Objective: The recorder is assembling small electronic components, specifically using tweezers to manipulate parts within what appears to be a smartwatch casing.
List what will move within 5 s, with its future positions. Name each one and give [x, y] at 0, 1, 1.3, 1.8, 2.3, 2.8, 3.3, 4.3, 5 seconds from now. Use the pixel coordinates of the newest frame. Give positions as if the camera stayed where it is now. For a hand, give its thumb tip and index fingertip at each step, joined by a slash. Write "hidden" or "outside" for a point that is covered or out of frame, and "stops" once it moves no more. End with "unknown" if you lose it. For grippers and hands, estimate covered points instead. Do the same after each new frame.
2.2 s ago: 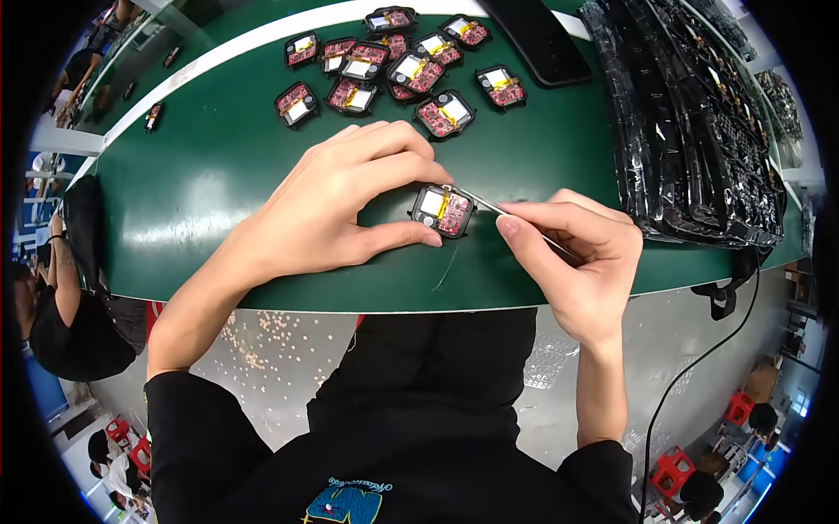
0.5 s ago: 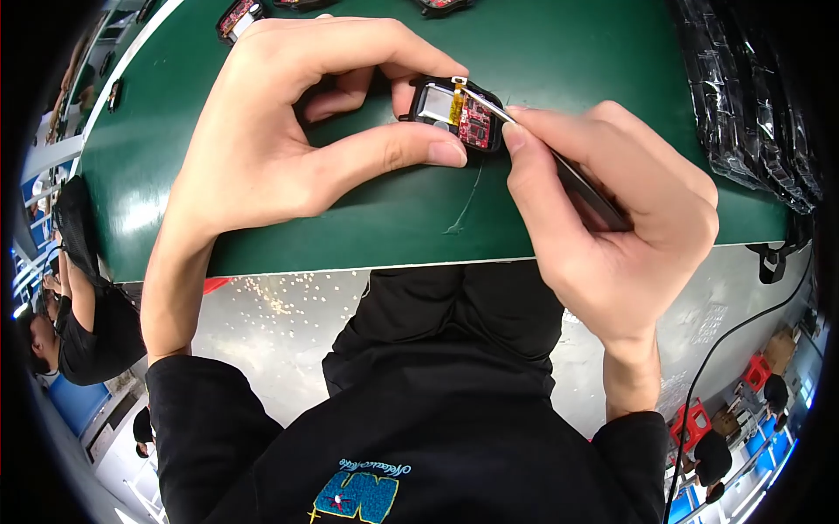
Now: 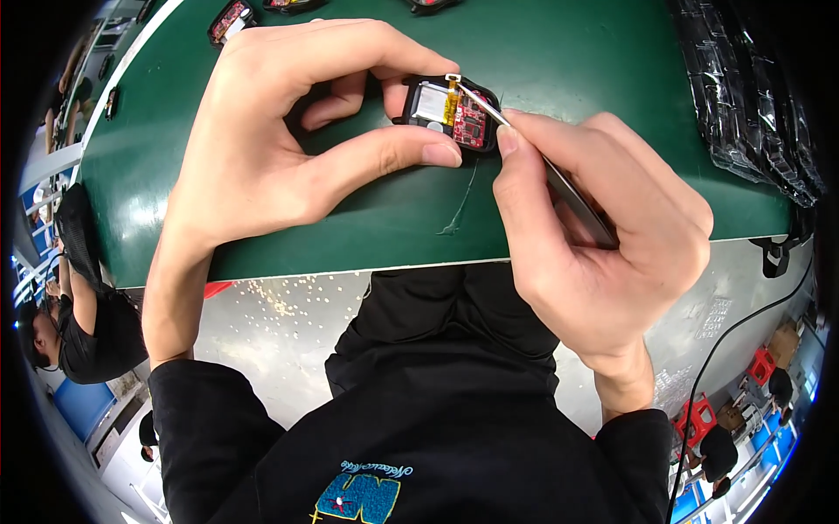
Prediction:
metal tweezers: [537, 160] [537, 168] [537, 168] [564, 141] [555, 140] [554, 148] [551, 153] [555, 176] [555, 167]
black smartwatch casing with red board: [450, 113] [453, 112] [452, 113] [453, 113] [452, 118] [440, 138] [439, 140] [444, 147] [491, 162]
left hand: [409, 162]/[445, 69] [413, 153]/[446, 68] [411, 155]/[450, 68] [414, 152]/[440, 75] [403, 162]/[436, 79] [403, 197]/[439, 89] [409, 203]/[437, 97] [414, 197]/[448, 107] outside
right hand: [524, 138]/[517, 124] [517, 143]/[518, 130] [520, 145]/[519, 128] [552, 144]/[547, 104] [542, 137]/[530, 99] [544, 149]/[532, 124] [536, 155]/[523, 130] [540, 168]/[541, 145] [479, 203]/[509, 112]

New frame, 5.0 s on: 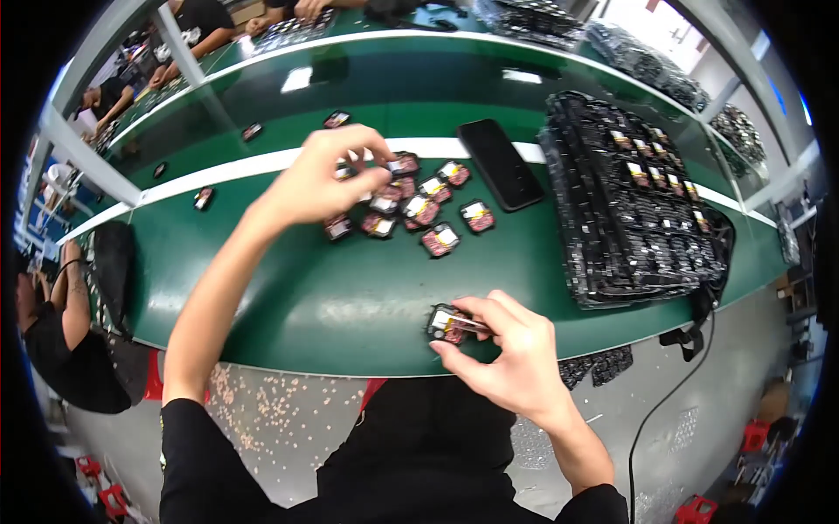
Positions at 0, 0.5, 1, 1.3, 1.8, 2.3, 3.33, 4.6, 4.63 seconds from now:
metal tweezers: [477, 325] [678, 131] [658, 99] [661, 203] [481, 300] [468, 309] [467, 308] [465, 315] [465, 315]
black smartwatch casing with red board: [450, 325] [654, 135] hidden hidden hidden hidden hidden hidden hidden
black smartwatch casing with red board: [337, 119] [342, 111] [448, 318] [427, 305] [418, 302] stops
left hand: [376, 180]/[383, 159] [349, 121]/[352, 104] [443, 340]/[454, 327] [419, 339]/[429, 287] [411, 332]/[427, 289] [404, 336]/[425, 285] [396, 328]/[418, 282] [402, 337]/[418, 295] [402, 337]/[418, 295]
right hand: [444, 344]/[458, 303] [648, 143]/[664, 153] [639, 100]/[645, 114] [654, 216]/[627, 189] [473, 303]/[471, 291] [460, 307]/[457, 299] [460, 306]/[454, 292] [460, 315]/[454, 303] [461, 315]/[455, 303]

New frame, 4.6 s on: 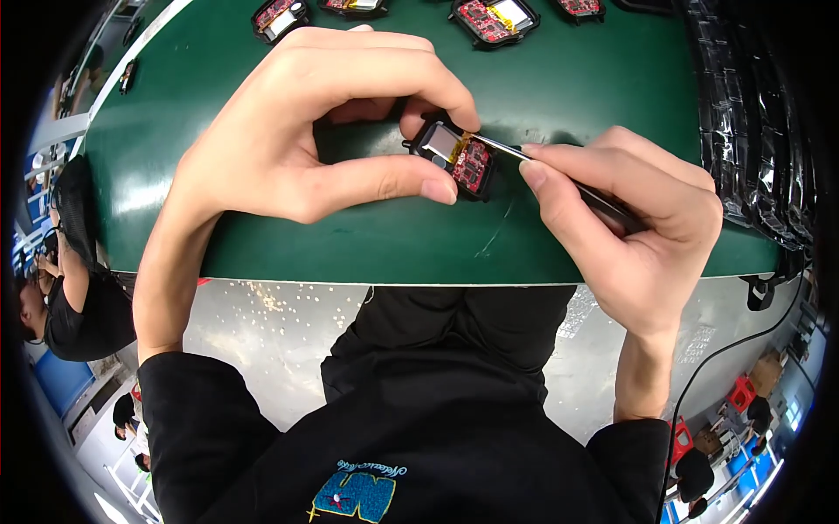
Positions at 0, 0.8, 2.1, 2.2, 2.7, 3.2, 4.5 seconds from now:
metal tweezers: [553, 176] [524, 172] hidden hidden [588, 173] [564, 162] [566, 165]
black smartwatch casing with red board: [454, 155] [428, 197] hidden hidden hidden hidden hidden
black smartwatch casing with red board: hidden hidden [525, 117] [526, 121] [489, 138] [478, 125] [471, 133]
left hand: [426, 205]/[462, 124] [377, 168]/[451, 117] [491, 161]/[511, 105] [489, 173]/[502, 84] [445, 181]/[481, 96] [441, 201]/[481, 102] [425, 189]/[472, 103]
right hand: [543, 172]/[536, 149] [464, 199]/[496, 136] unknown

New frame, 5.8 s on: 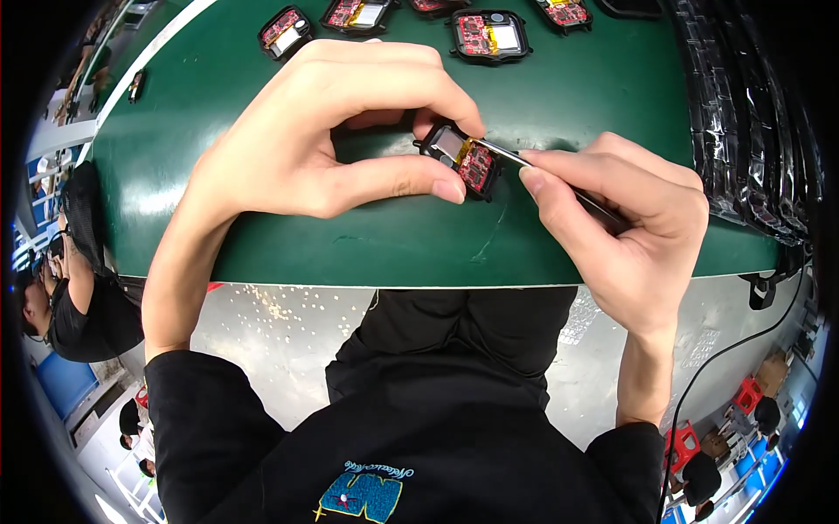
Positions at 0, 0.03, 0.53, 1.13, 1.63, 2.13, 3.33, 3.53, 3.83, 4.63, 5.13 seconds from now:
metal tweezers: [551, 179] [551, 180] [551, 180] [553, 183] [560, 147] [514, 158] hidden [813, 270] [601, 178] [564, 179] [539, 169]
black smartwatch casing with red board: [463, 160] [463, 160] [462, 161] [459, 164] [463, 165] [453, 183] hidden hidden hidden hidden hidden
black smartwatch casing with red board: hidden hidden hidden hidden hidden outside [545, 168] [503, 150] [482, 172] [478, 150] [481, 148]
left hand: [434, 205]/[471, 128] [434, 206]/[470, 128] [435, 203]/[468, 128] [437, 201]/[474, 127] [443, 199]/[483, 127] [418, 195]/[493, 98] [502, 194]/[534, 182] [498, 205]/[509, 129] [449, 201]/[482, 124] [441, 204]/[477, 120] [441, 195]/[481, 115]
right hand: [540, 179]/[529, 153] [539, 179]/[528, 153] [541, 179]/[532, 154] [545, 181]/[537, 159] [559, 174]/[562, 157] [474, 193]/[502, 134] unknown

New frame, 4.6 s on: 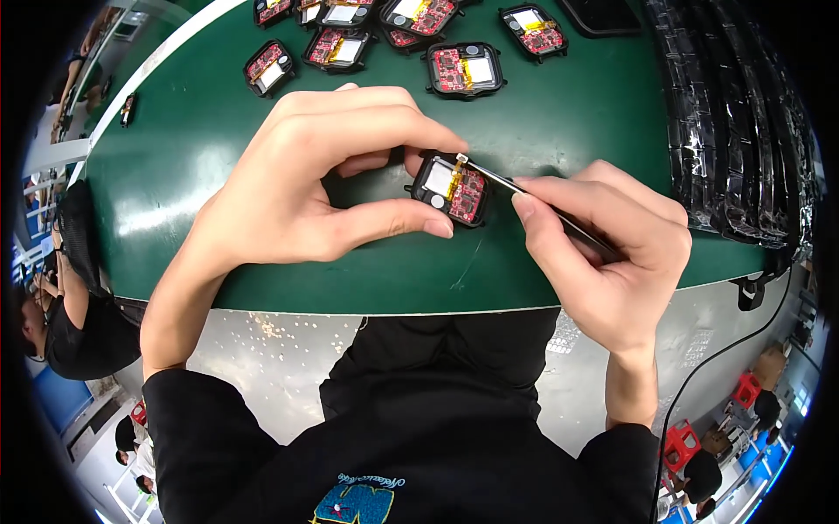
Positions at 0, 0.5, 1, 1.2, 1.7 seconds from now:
metal tweezers: [540, 204] [516, 196] [505, 188] [532, 207] [530, 213]
black smartwatch casing with red board: [451, 189] [453, 189] [449, 191] [441, 200] [434, 207]
left hand: [422, 233]/[454, 150] [422, 224]/[458, 146] [414, 225]/[449, 145] [401, 246]/[444, 153] [404, 253]/[451, 163]

